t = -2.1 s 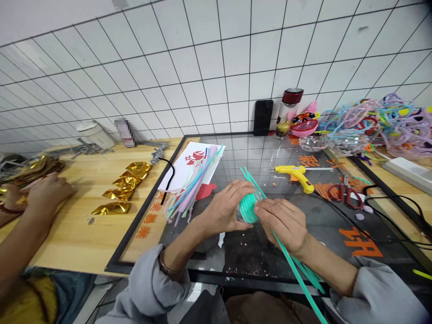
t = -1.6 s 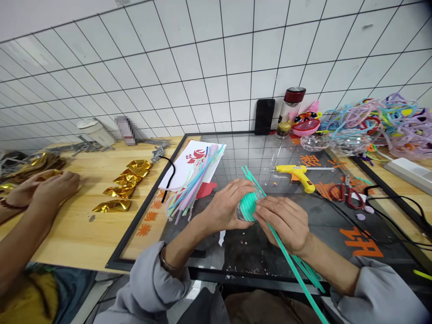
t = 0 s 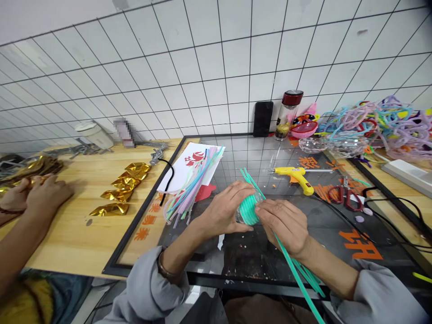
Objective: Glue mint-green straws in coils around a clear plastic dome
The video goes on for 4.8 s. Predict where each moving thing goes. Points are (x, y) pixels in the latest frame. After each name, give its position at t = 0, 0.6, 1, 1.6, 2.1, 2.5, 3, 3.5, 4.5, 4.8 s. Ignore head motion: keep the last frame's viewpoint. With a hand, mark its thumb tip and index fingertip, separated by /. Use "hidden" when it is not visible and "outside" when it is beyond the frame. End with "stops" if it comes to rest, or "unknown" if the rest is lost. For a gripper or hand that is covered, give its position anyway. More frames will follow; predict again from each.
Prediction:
long mint-green straw: (296, 274) (293, 267) (289, 266) (282, 260) (281, 264) (275, 269) (268, 270) (280, 262) (283, 261) (284, 263)
left hand: (258, 232)/(258, 195) (251, 222)/(258, 194) (250, 221)/(256, 193) (252, 229)/(252, 191) (253, 235)/(256, 196) (252, 239)/(259, 198) (253, 234)/(259, 198) stops
right hand: (264, 216)/(255, 216) (263, 216)/(254, 215) (258, 215)/(253, 212) (266, 209)/(260, 206) (269, 204)/(262, 200) (269, 197)/(263, 196) (266, 210)/(261, 202) (264, 218)/(253, 215) stops

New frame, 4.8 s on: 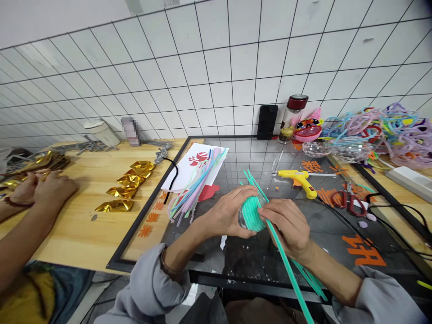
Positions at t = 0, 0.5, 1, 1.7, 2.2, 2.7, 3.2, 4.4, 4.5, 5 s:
clear plastic dome with mint-green coils: (252, 213) (250, 214) (250, 214) (251, 214) (251, 209) (251, 208) (251, 208) (248, 204) stops
long mint-green straw: (287, 265) (278, 266) (278, 269) (274, 269) (282, 266) (283, 268) (281, 269) (281, 267) stops
yellow hot glue gun: (298, 178) (298, 178) (298, 178) (298, 178) (298, 178) (296, 177) (297, 177) (292, 185) (290, 186) (287, 186)
left hand: (255, 234)/(262, 198) (255, 233)/(261, 197) (257, 240)/(261, 197) (261, 245)/(261, 197) (257, 231)/(258, 195) (257, 229)/(256, 194) (257, 229)/(257, 195) (255, 223)/(253, 190) stops
right hand: (267, 219)/(257, 215) (267, 216)/(256, 213) (265, 216)/(256, 211) (266, 215)/(257, 210) (284, 196)/(278, 185) (288, 182)/(306, 175) (295, 182)/(306, 173) (290, 193)/(293, 188) (288, 195)/(290, 190) (283, 194)/(286, 192)

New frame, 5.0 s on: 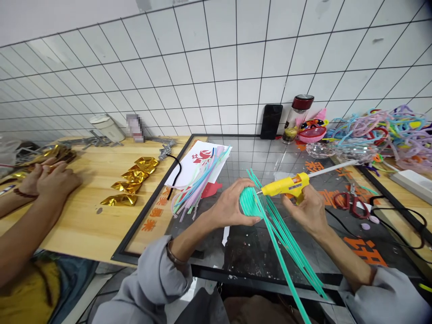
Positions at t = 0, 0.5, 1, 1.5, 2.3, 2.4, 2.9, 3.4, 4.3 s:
right hand: (285, 193)/(288, 191) (288, 193)/(290, 194) (289, 194)/(290, 196) (290, 194)/(294, 197) (290, 194)/(300, 201) stops

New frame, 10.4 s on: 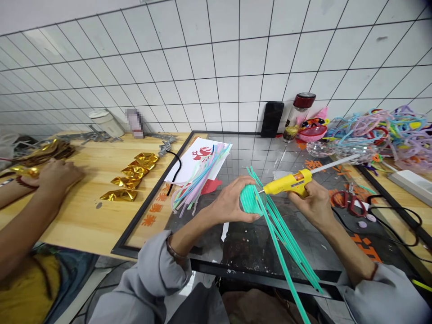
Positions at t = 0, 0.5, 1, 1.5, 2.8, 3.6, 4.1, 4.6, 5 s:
long mint-green straw: (282, 260) (282, 260) (282, 260) (282, 260) (302, 249) (321, 253) (319, 255) stops
yellow hot glue gun: (292, 183) (291, 182) (291, 183) (295, 178) (299, 177) stops
right hand: (291, 190)/(299, 197) (290, 190)/(300, 197) (291, 190)/(299, 197) (291, 187)/(300, 190) (271, 212)/(262, 211) (270, 209)/(260, 209) stops

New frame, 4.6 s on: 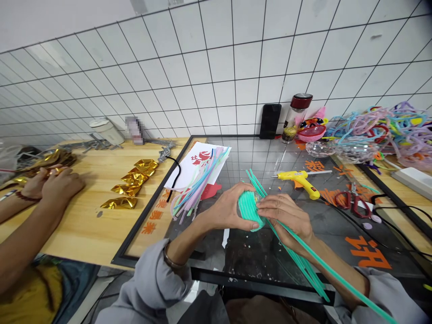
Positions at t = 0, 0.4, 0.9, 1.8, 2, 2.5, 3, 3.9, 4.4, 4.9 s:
clear plastic dome with mint-green coils: (250, 209) (250, 208) (254, 200) (257, 196) stops
long mint-green straw: (322, 262) (323, 263) (340, 262) (348, 260) (349, 262) (348, 267) (350, 271) (339, 277) stops
left hand: (258, 229)/(256, 194) (258, 228)/(255, 191) (260, 216)/(258, 187) (265, 210)/(262, 182) (265, 212)/(263, 184) (264, 213)/(261, 184) (264, 214)/(260, 185) (265, 216)/(261, 187) (267, 219)/(263, 188) (263, 216)/(263, 181)
right hand: (266, 216)/(258, 216) (267, 214)/(258, 215) (269, 206)/(261, 205) (271, 198)/(263, 195) (271, 199)/(263, 197) (272, 201)/(263, 199) (273, 202)/(264, 200) (270, 204)/(260, 201) stops

